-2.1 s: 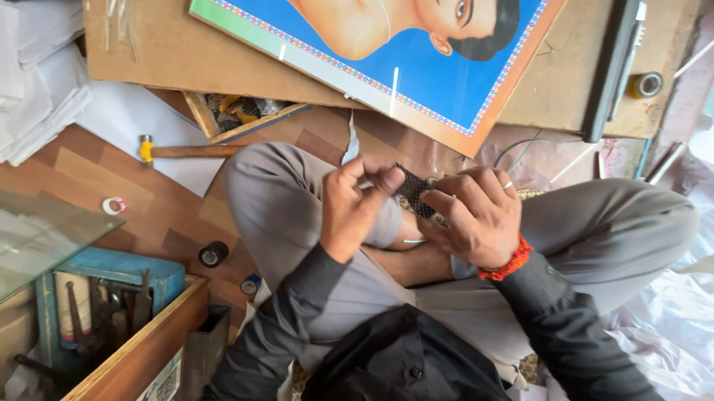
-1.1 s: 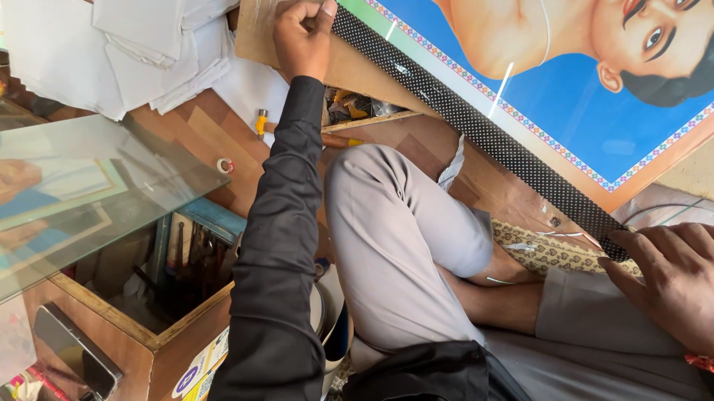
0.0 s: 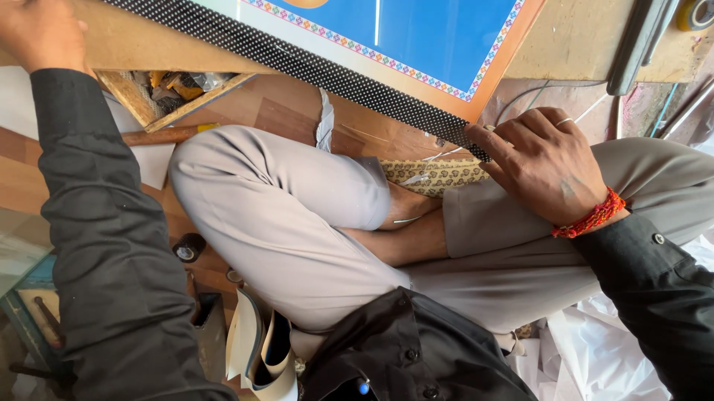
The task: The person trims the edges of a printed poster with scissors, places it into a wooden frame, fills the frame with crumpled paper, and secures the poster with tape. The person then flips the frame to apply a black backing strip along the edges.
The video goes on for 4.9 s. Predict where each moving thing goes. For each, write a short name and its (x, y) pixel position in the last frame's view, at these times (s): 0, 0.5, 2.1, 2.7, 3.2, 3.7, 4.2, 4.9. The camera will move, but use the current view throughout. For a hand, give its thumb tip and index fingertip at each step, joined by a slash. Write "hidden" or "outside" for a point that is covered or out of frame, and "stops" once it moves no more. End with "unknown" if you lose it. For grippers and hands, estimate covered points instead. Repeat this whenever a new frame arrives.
glass-covered portrait poster: (390, 39) (390, 39) (390, 39) (345, 81) (321, 102) (285, 112) (282, 92) (142, 69)
black dotted tape strip: (296, 63) (328, 74) (311, 55) (346, 115) (324, 108) (292, 101) (262, 90) (217, 87)
left hand: outside outside outside (188, 77)/(123, 21) (179, 101)/(144, 54) (176, 90)/(149, 54) (172, 81)/(154, 55) (138, 68)/(141, 23)
right hand: (488, 161)/(473, 125) (490, 161)/(468, 128) (475, 159)/(475, 123) (525, 143)/(516, 113) (494, 131)/(499, 90) (449, 126)/(446, 79) (340, 108)/(316, 73) (237, 94)/(149, 7)

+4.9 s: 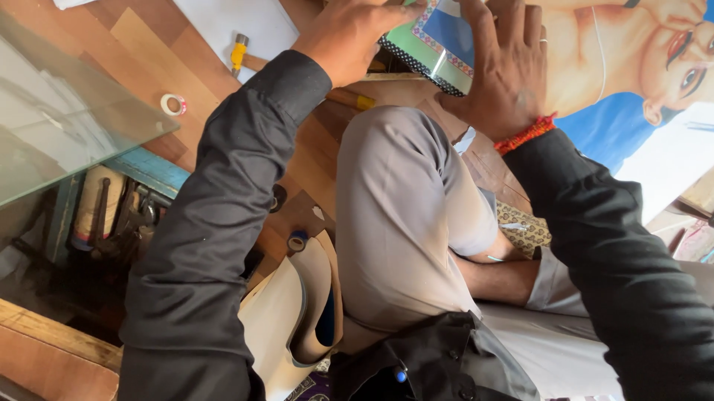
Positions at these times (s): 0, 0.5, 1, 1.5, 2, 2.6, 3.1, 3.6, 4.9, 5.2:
glass-covered portrait poster: (569, 61) (573, 49) (579, 53) (580, 53) (571, 56) (571, 58) (574, 59) (576, 65) (568, 81) (571, 99)
black dotted tape strip: (441, 82) (445, 85) (448, 97) (452, 98) (453, 95) (455, 98) (443, 84) (457, 94) (432, 75) (490, 122)
left hand: (374, 33)/(420, 5) (385, 50)/(380, 9) (393, 106)/(390, 71) (384, 71)/(380, 35) (387, 47)/(382, 24) (384, 41)/(377, 26) (467, 189)/(479, 93) (409, 155)/(403, 47) (392, 25)/(381, 18) (388, 25)/(375, 22)
right hand: (446, 95)/(465, 1) (455, 102)/outside (463, 114)/outside (464, 111)/outside (462, 110)/outside (463, 113)/(465, 5) (470, 93)/outside (462, 111)/(475, 1) (437, 86)/(468, 18) (568, 188)/(613, 103)

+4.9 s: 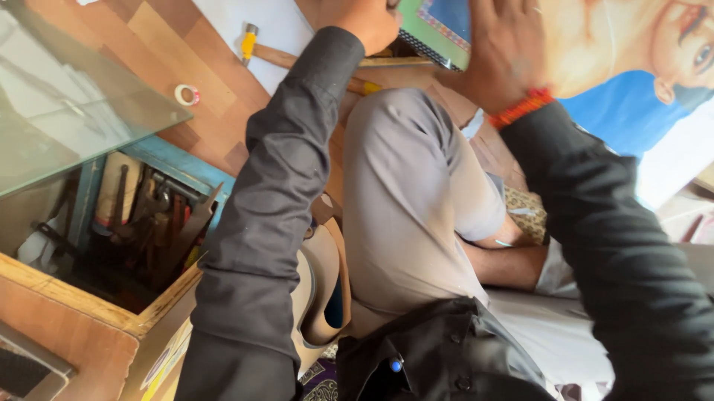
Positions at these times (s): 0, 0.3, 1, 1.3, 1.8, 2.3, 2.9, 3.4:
glass-covered portrait poster: (575, 61) (580, 81) (545, 82) (553, 78) (574, 68) (576, 57) (713, 61) outside
black dotted tape strip: (437, 59) (496, 106) (499, 114) (479, 96) (518, 120) (514, 129) (624, 184) hidden
left hand: (398, 12)/(387, 5) (394, 11)/(381, 10) (373, 20)/(369, 3) (383, 21)/(377, 9) (377, 14)/outside (374, 32)/outside (447, 120)/(447, 62) (610, 273)/(616, 200)
right hand: (442, 69)/outside (576, 170)/(620, 80) (601, 187)/(623, 112) (495, 111)/(521, 30) (388, 4)/outside (558, 145)/(538, 136) (671, 141)/(672, 137) outside

